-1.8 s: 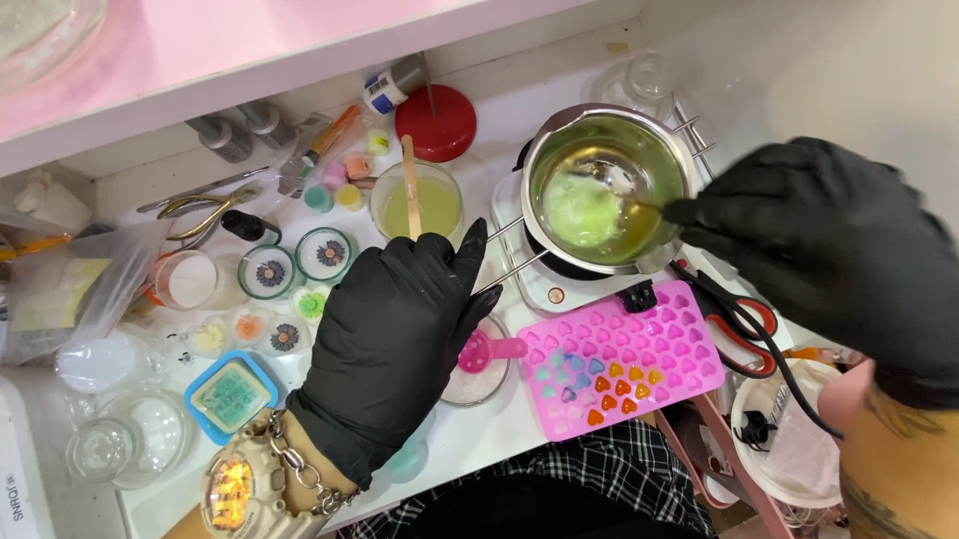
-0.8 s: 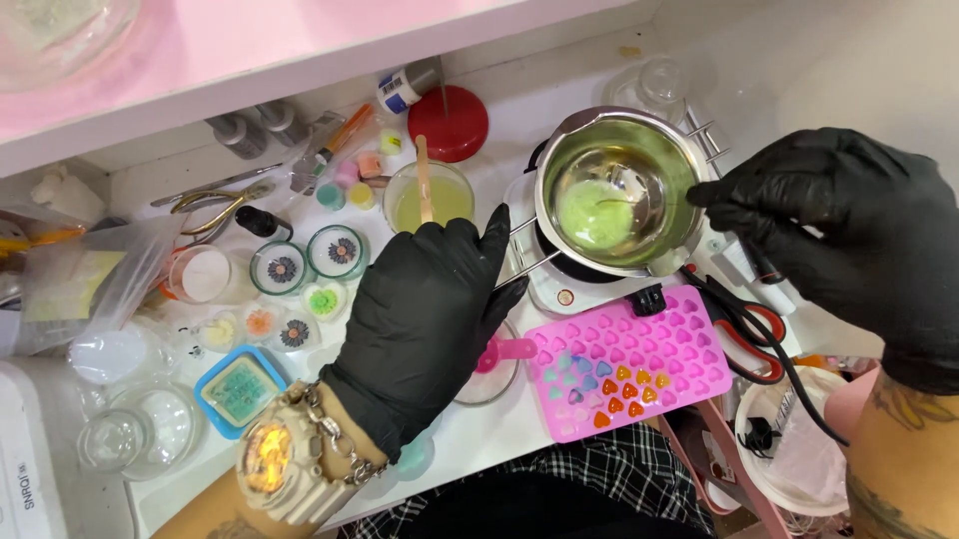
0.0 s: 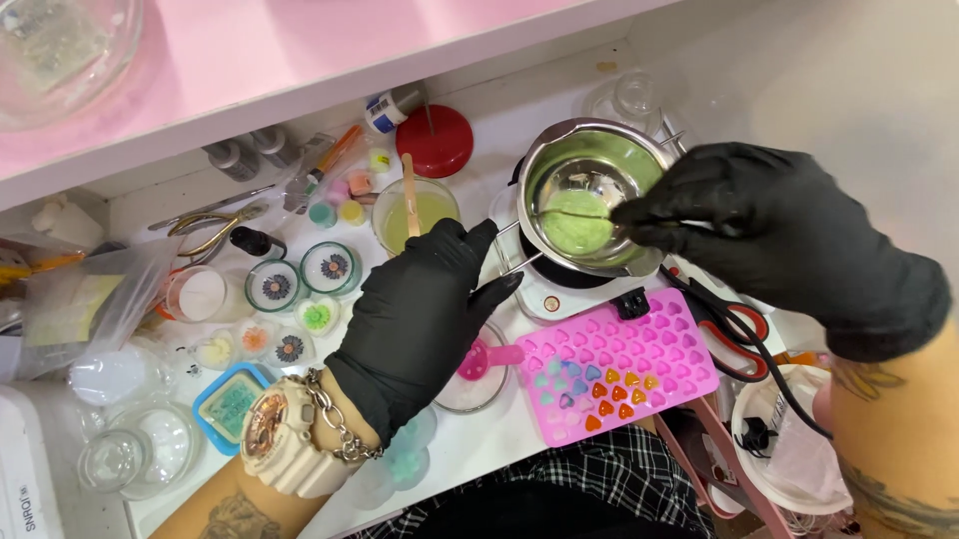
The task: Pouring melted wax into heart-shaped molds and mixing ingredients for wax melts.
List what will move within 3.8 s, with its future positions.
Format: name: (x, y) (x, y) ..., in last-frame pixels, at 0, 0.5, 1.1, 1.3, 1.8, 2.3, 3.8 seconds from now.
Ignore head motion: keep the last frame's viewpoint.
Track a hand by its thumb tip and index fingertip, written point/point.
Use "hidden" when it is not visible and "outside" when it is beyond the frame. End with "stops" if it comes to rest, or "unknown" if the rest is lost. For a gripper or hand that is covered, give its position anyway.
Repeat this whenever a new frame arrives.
long gold stirring spoon: (602, 219) (637, 246) (620, 204) (615, 226) (636, 235) (662, 225) (625, 245)
right hand: (666, 236)/(642, 201) (706, 247)/(681, 215) (662, 235)/(645, 215) (658, 252)/(644, 226) (676, 265)/(662, 235) (716, 251)/(694, 220) (664, 249)/(635, 223)

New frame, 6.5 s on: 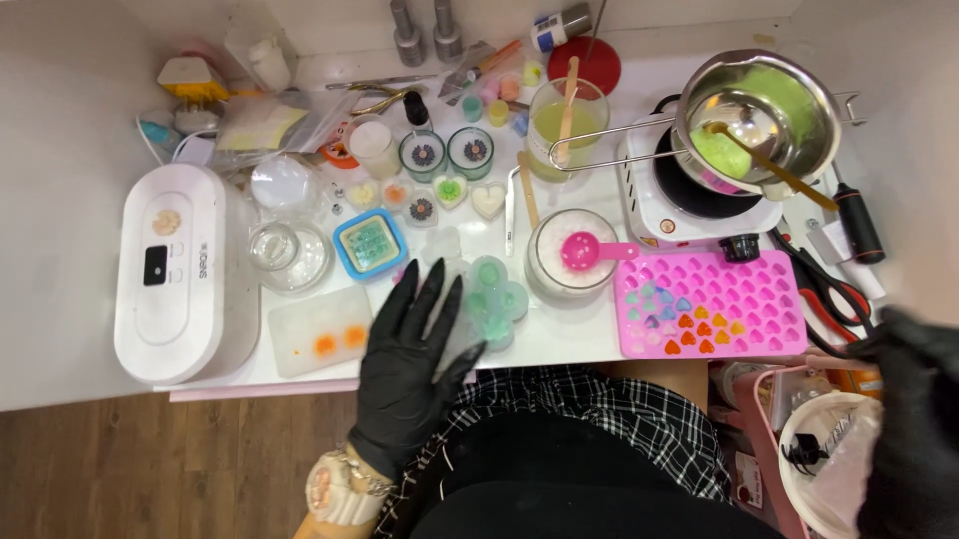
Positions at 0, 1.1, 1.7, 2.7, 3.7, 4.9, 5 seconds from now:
left hand: (471, 342)/(455, 275) (500, 349)/(476, 279) (496, 345)/(477, 280) (502, 354)/(497, 291) (516, 330)/(509, 259) stops

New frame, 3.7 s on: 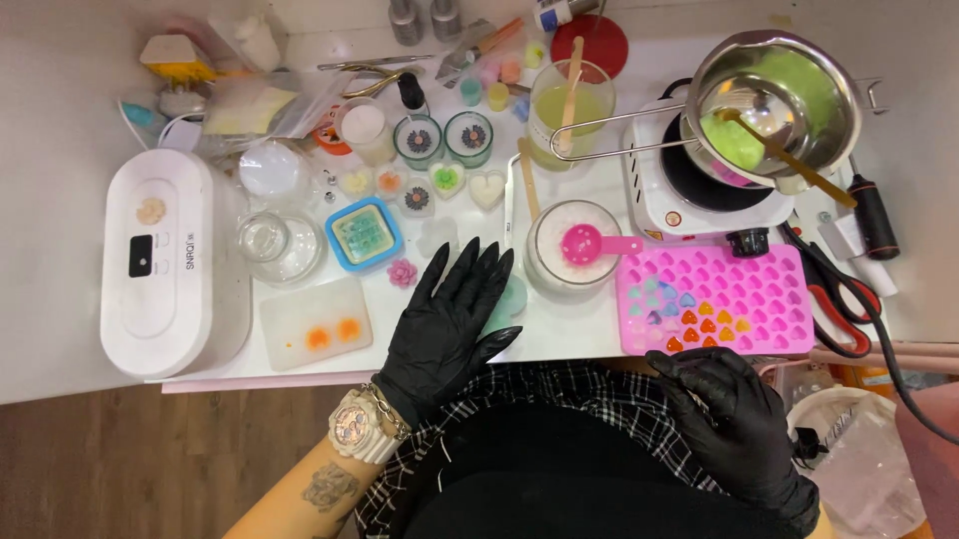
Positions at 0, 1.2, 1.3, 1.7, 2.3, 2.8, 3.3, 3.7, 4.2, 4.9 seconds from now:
long gold stirring spoon: (785, 157) (785, 157) (781, 146) (819, 131) (861, 140) (772, 150) (772, 150) (772, 150) (772, 150) (770, 138)
black hot plate knob: (748, 243) (748, 243) (748, 243) (748, 243) (748, 243) (748, 243) (759, 234) (759, 238) (756, 233) (771, 234)
left hand: (515, 328)/(506, 255) (510, 328)/(506, 253) (511, 327)/(504, 249) (522, 286)/(521, 191) (659, 153)/(679, 75) (655, 146)/(654, 90) (658, 147)/(655, 90) (666, 153)/(644, 109) (665, 156)/(639, 120) (669, 159)/(638, 166)
right hand: (666, 391)/(669, 366) (817, 231)/(916, 158) (808, 209)/(865, 144) (865, 149)/(870, 115) (929, 150)/(936, 122) (875, 190)/(891, 158) (735, 239)/(771, 243) (736, 241)/(777, 244) (737, 242)/(766, 247) (853, 174)/(865, 166)

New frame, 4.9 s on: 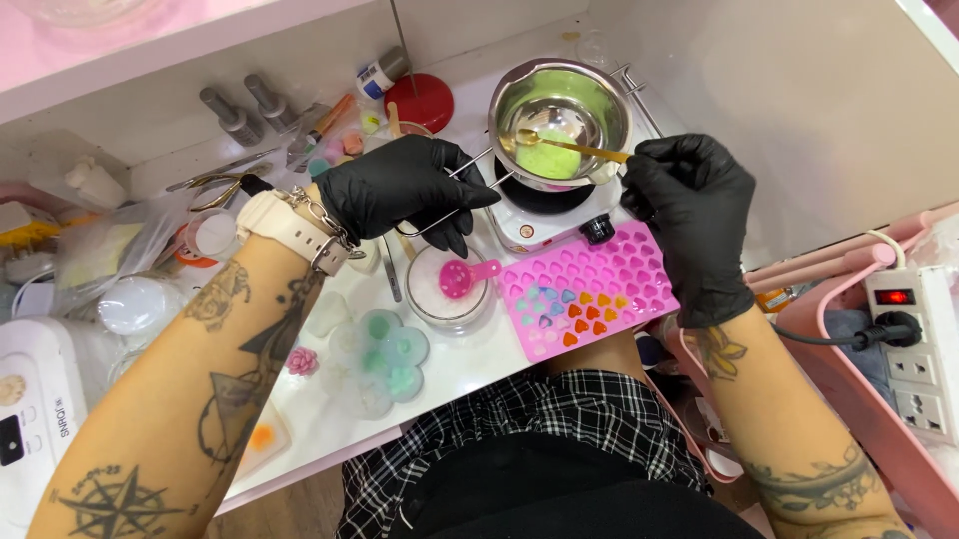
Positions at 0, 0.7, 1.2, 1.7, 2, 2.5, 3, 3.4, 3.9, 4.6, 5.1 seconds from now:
steel melting pot with wire handle: (559, 124) (571, 119) (629, 181) (630, 244) (623, 250) (622, 250) (610, 248) (608, 247) (611, 252) (619, 256) (622, 260)
long gold stirring spoon: (581, 148) (648, 136) (720, 213) (711, 270) (706, 275) (709, 251) (690, 241) (688, 238) (692, 242) (693, 247) (695, 251)
left hand: (489, 197)/(472, 209) (511, 190)/(481, 216) (577, 265)/(551, 290) (584, 337)/(556, 349) (580, 342)/(548, 353) (573, 344)/(550, 342) (548, 336)/(526, 333) stops
right hand: (639, 162)/(647, 153) (687, 133)/(684, 124) (796, 229)/(787, 210) (787, 298)/(777, 280) (782, 304)/(772, 285) (778, 283)/(772, 266) (765, 273)/(756, 260) (763, 267)/(751, 259) (774, 284)/(765, 270) (779, 295)/(763, 278) (777, 293)/(759, 277)

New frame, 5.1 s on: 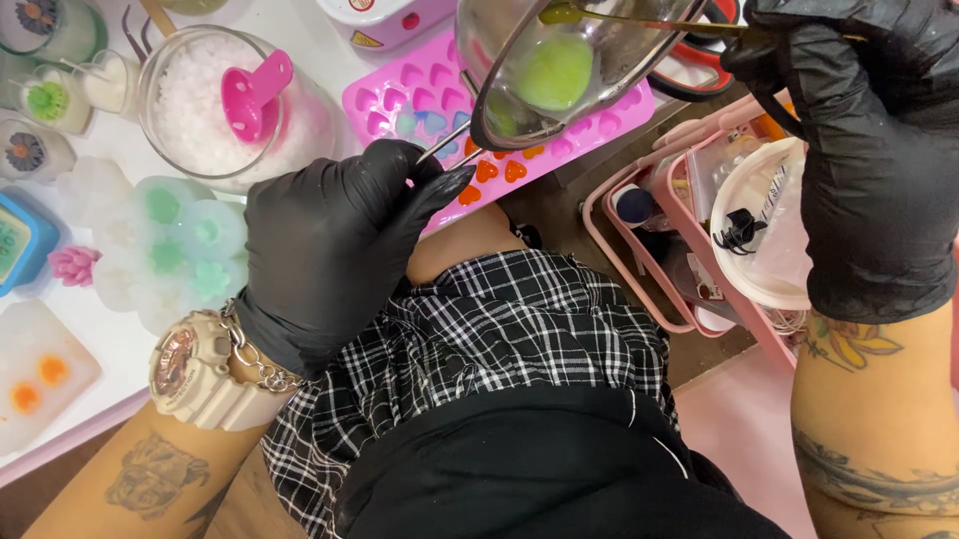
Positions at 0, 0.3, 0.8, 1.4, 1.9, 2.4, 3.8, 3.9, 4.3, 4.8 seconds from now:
steel melting pot with wire handle: (569, 54) (570, 54) (573, 55) (573, 53) (577, 54) (569, 51) (556, 72) (557, 73) (564, 76) (566, 73)
long gold stirring spoon: (686, 25) (686, 24) (692, 24) (695, 22) (700, 22) (698, 15) (680, 42) (680, 44) (693, 49) (705, 40)
left hand: (456, 183)/(419, 177) (455, 179)/(418, 173) (455, 181)/(418, 168) (457, 179)/(415, 172) (457, 181)/(416, 166) (454, 170)/(409, 162) (433, 196)/(391, 185) (435, 194)/(394, 181) (431, 197)/(398, 179) (428, 198)/(396, 179)
right hand: (813, 60)/(785, 36) (819, 76)/(800, 47) (826, 77)/(800, 47) (827, 59)/(806, 40) (828, 65)/(809, 33) (837, 38)/(795, 69) (803, 72)/(776, 46) (802, 74)/(775, 49) (805, 75)/(776, 59) (816, 64)/(788, 52)

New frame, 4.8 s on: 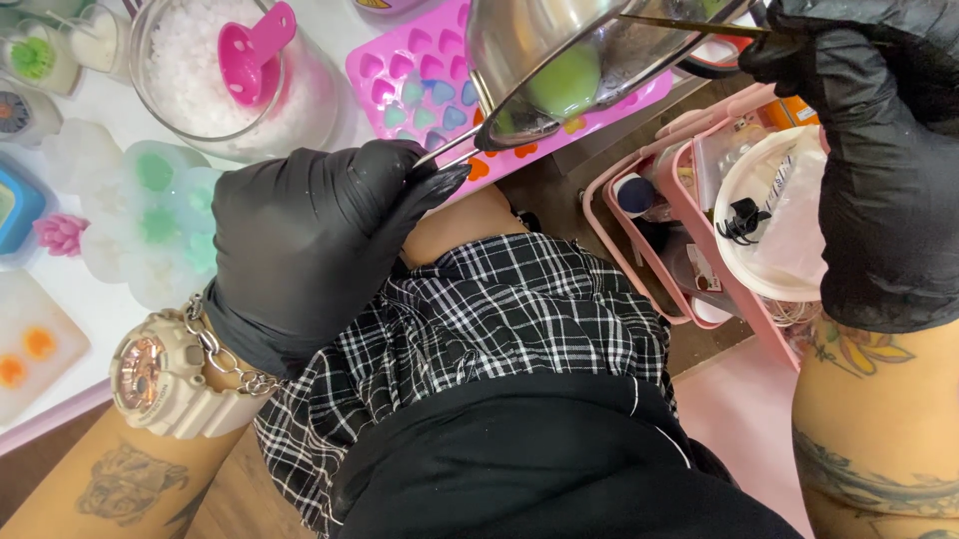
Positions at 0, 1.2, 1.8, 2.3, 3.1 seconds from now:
steel melting pot with wire handle: (587, 54) (583, 49) (576, 48) (587, 41) (622, 49)
long gold stirring spoon: (719, 28) (719, 17) (705, 17) (742, 8) (761, 32)
left hand: (438, 182)/(406, 161) (435, 183)/(396, 162) (440, 166)/(400, 157) (453, 156)/(407, 150) (489, 151)/(444, 126)
right hand: (831, 55)/(801, 44) (847, 58)/(814, 24) (835, 48)/(804, 45) (857, 63)/(818, 66) (864, 81)/(812, 85)

